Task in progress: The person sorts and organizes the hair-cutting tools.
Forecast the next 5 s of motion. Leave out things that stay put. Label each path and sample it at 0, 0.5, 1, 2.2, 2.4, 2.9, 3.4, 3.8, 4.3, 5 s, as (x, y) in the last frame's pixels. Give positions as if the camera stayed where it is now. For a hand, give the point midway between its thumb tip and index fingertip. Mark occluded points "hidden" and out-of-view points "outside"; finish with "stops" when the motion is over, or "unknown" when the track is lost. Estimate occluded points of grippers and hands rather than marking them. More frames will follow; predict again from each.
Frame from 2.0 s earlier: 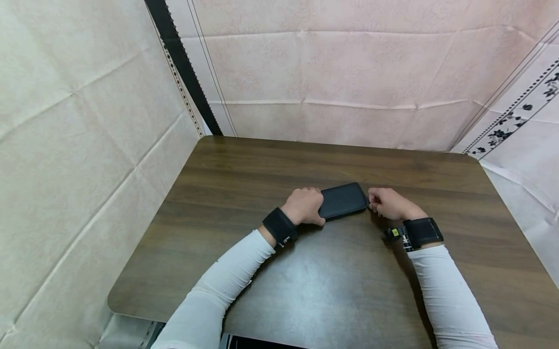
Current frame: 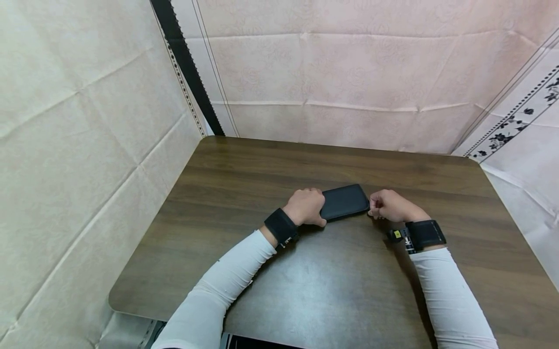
right hand: (371, 213) (371, 214) (368, 216) (366, 218) (366, 219) (364, 220) (363, 220) stops

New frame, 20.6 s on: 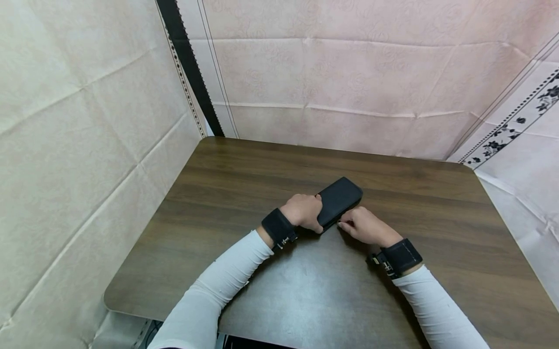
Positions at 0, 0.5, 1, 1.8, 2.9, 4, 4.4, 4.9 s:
left hand: (320, 213) (325, 229) (341, 238) (340, 233) stops
right hand: (340, 229) (342, 225) (348, 218) (347, 216) (348, 215) (349, 217) stops

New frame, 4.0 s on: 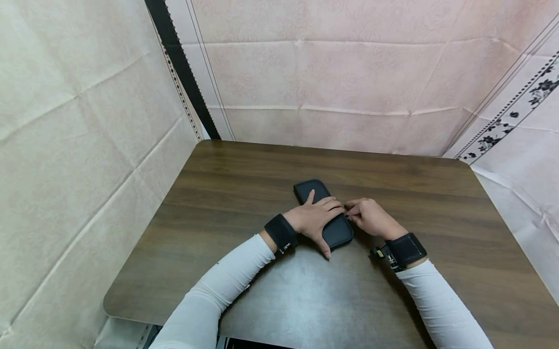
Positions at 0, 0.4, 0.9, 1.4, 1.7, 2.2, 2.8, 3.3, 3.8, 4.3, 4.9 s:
black zippered tool case: (324, 212) (324, 212) (323, 212) (323, 213) (323, 213) (323, 213) (323, 212) (322, 213) (319, 215) (317, 219) (316, 221)

